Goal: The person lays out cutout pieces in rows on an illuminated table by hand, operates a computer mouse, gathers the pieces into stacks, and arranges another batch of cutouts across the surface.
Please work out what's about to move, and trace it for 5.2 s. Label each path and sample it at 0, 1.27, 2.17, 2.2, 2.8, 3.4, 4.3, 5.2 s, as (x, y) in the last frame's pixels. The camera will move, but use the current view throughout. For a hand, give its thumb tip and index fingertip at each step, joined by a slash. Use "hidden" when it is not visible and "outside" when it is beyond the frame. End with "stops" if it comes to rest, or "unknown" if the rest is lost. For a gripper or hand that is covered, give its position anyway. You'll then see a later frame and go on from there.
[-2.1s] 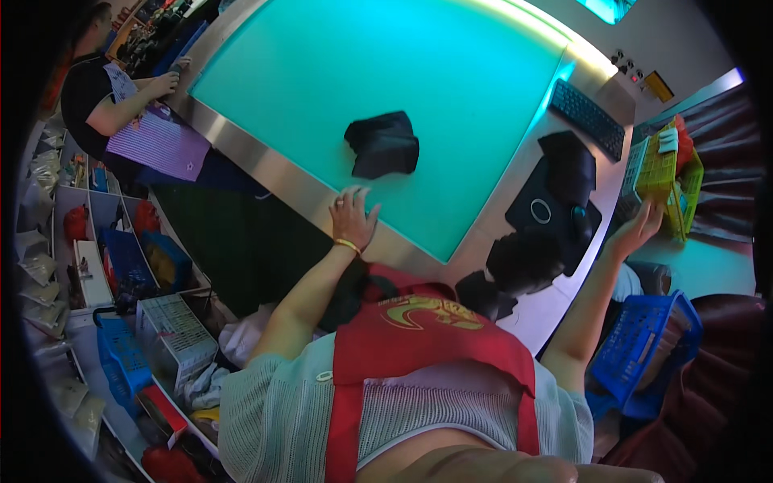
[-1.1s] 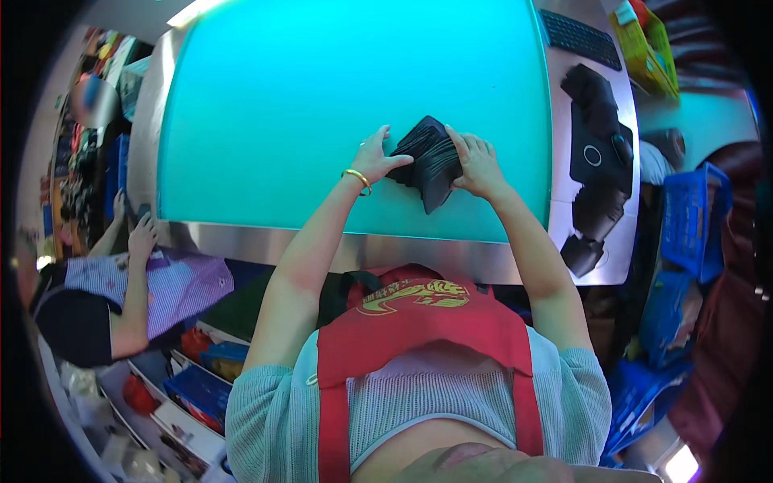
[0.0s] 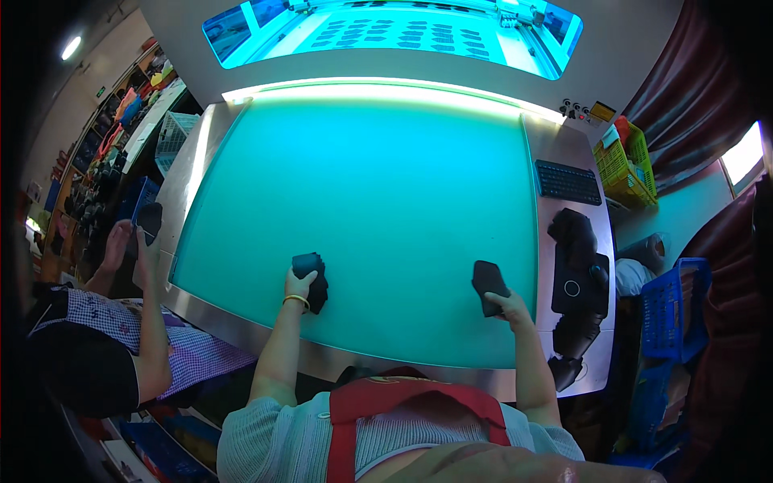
stack of black cutouts: (489, 286) (357, 345) (412, 278) (410, 277) (406, 185) (394, 154) (419, 318) (405, 197)
stack of black cutouts: (310, 278) (311, 297) stops
left hand: (316, 273)/(302, 263) (352, 361)/(364, 342) (411, 292)/(410, 273) (411, 292)/(410, 273) (409, 200)/(404, 184) (401, 165)/(391, 146) (416, 330)/(414, 306) (408, 219)/(402, 189)
right hand: (486, 296)/(490, 292) (370, 343)/(373, 309) (420, 267)/(419, 266) (420, 266)/(419, 266) (411, 169)/(417, 177) (410, 142)/(412, 146) (427, 296)/(431, 300) (416, 184)/(421, 188)

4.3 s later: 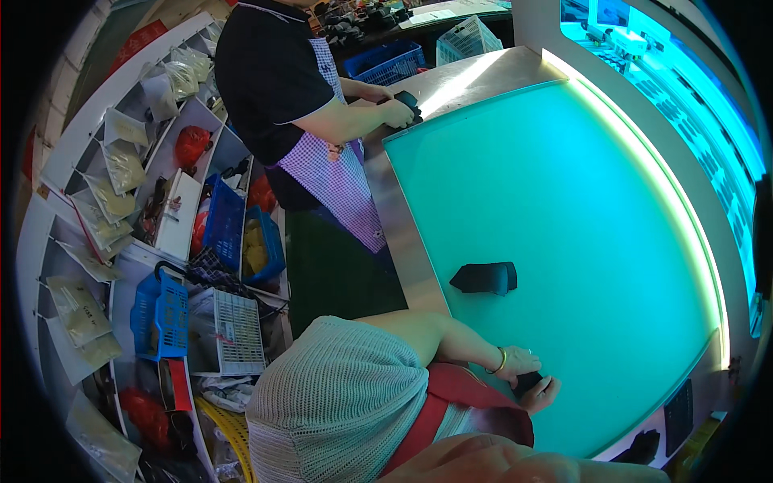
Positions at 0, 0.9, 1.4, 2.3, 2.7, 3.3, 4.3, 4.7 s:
stack of black cutouts: (527, 385) (614, 300) (661, 243) (657, 239) (661, 244) (652, 246) (643, 249) (635, 254)
left hand: (511, 386)/(532, 370) (603, 313)/(622, 286) (655, 251)/(670, 228) (656, 250)/(664, 227) (657, 254)/(670, 229) (649, 256)/(667, 235) (637, 260)/(661, 232) (629, 266)/(656, 237)
right hand: (548, 376)/(545, 381) (634, 295)/(631, 301) (677, 236)/(675, 245) (676, 234)/(674, 240) (678, 236)/(677, 243) (667, 238)/(672, 239) (660, 239)/(665, 239) (653, 244)/(659, 244)

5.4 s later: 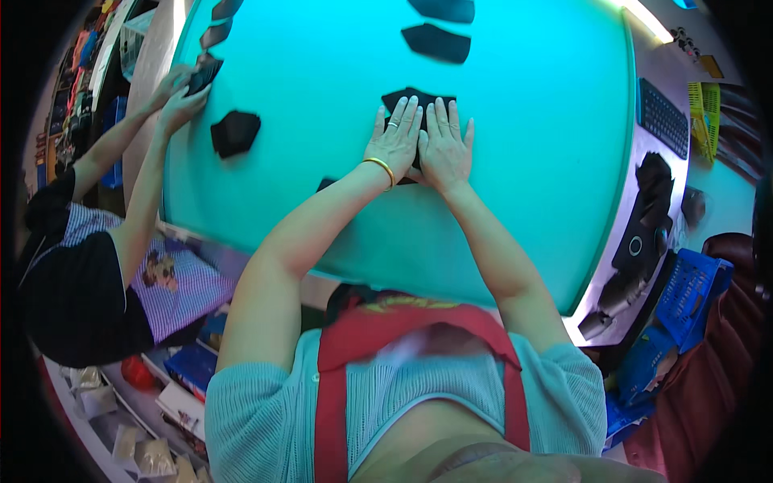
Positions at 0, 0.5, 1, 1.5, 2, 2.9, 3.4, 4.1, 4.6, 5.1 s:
stack of black cutouts: (419, 151) (413, 224) (408, 255) (514, 44) outside hidden hidden hidden hidden hidden
black cutout piece: (419, 101) (421, 107) (421, 107) (431, 120) (432, 125) (427, 96) (432, 100) (433, 97) (433, 95) (423, 92)
black cutout piece: hidden hidden hidden hidden hidden (512, 35) (512, 35) (512, 35) (509, 51) (511, 61)
black cutout piece: hidden hidden hidden hidden hidden (515, 77) (515, 77) (515, 77) (501, 84) (509, 106)
left hand: (414, 162)/(417, 109) (416, 245)/(410, 194) (408, 266)/(410, 237) (416, 122)/(419, 94) (416, 118)/(416, 106) (417, 98)/(419, 82) (437, 77)/(443, 55) (431, 120)/(439, 95) (427, 121)/(437, 100) (401, 160)/(403, 152)
right hand: (421, 135)/(430, 108) (412, 222)/(420, 190) (414, 268)/(417, 250) (528, 48)/(525, 43) outside (491, 44)/(512, 24) (497, 2)/outside (502, 39)/(509, 26) (498, 94)/(510, 67) (434, 175)/(444, 136)

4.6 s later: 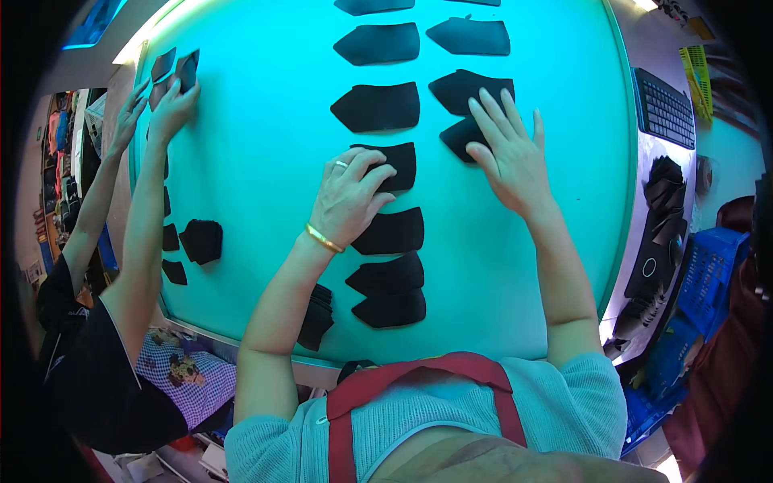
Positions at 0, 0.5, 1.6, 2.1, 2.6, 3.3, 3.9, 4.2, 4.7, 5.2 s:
stack of black cutouts: (316, 318) (316, 318) (311, 305) (317, 329) (383, 398) (376, 372) (387, 355) (384, 362) (383, 371) (360, 380)
black cutout piece: (390, 309) (390, 309) (383, 322) (373, 341) stops
black cutout piece: (466, 139) (482, 158) stops
left hand: (387, 198)/(392, 174) (368, 251)/(366, 246) (328, 310)/(301, 291) (333, 335)/(317, 293) (382, 385)/(398, 353) (390, 377)/(377, 341) (399, 367)/(381, 334) (374, 343)/(379, 333) (375, 352)/(378, 337) (371, 408)/(376, 352)
right hand: (467, 146)/(475, 102) (407, 262)/(411, 213) (394, 359)/(388, 326) (383, 359)/(382, 332) (391, 398)/(375, 361) (386, 383)/(369, 354) (394, 352)/(391, 327) (397, 349)/(394, 331) (392, 366)/(387, 343) (392, 362)/(361, 347)

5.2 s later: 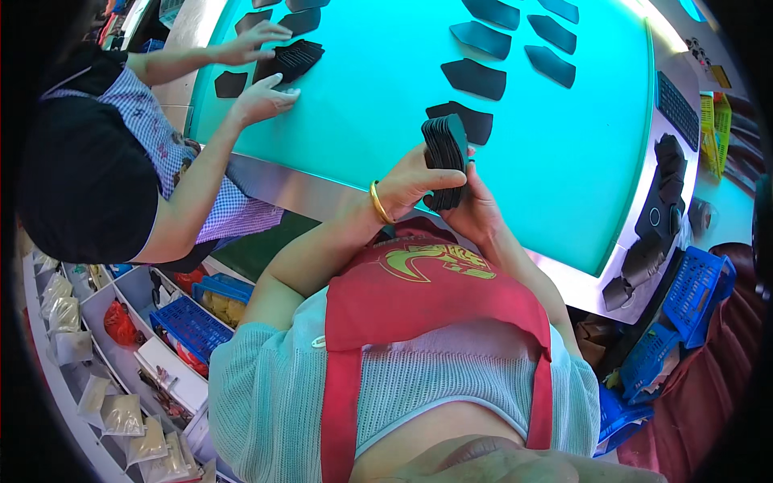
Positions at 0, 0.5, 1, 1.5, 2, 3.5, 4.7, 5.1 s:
stack of black cutouts: (446, 161) (447, 173) (456, 206) (455, 202) (570, 157) (599, 54) (559, 167) (537, 103)
left hand: (461, 176)/(466, 142) (468, 194)/(471, 169) (459, 236)/(469, 222) (448, 241)/(468, 215) (556, 188)/(574, 147) (595, 64)/(597, 31) (548, 178)/(559, 145) (528, 123)/(530, 79)
right hand: (474, 162)/(440, 153) (468, 174)/(436, 169) (464, 206)/(445, 191) (467, 211)/(439, 186) (570, 171)/(578, 158) (606, 43)/(606, 35) (557, 176)/(563, 163) (537, 107)/(547, 79)

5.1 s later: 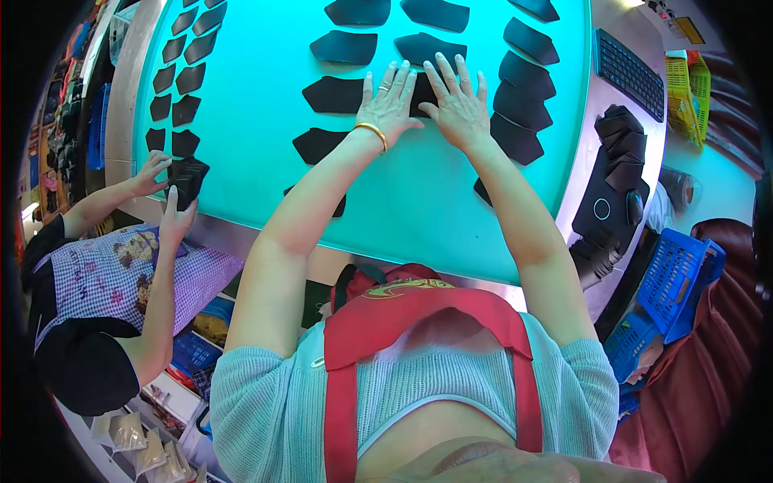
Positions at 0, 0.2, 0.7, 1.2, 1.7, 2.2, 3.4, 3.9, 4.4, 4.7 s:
stack of black cutouts: (423, 97) (420, 108) (409, 205) (439, 232) (477, 230) hidden hidden hidden hidden hidden
left hand: (418, 121)/(412, 70) (417, 142)/(414, 91) (404, 233)/(401, 189) (411, 232)/(417, 214) (424, 190)/(427, 169) (425, 152)/(425, 136) (415, 207)/(419, 201) (410, 225)/(412, 217) (422, 219)/(427, 198) (420, 117)/(425, 106)
right hand: (423, 102)/(427, 66) (423, 119)/(430, 85) (404, 225)/(413, 184) (449, 237)/(451, 226) (478, 217)/(494, 186) (483, 180)/(496, 152) outside (523, 40)/(522, 28) (490, 240)/(490, 222) (490, 216)/(495, 195)

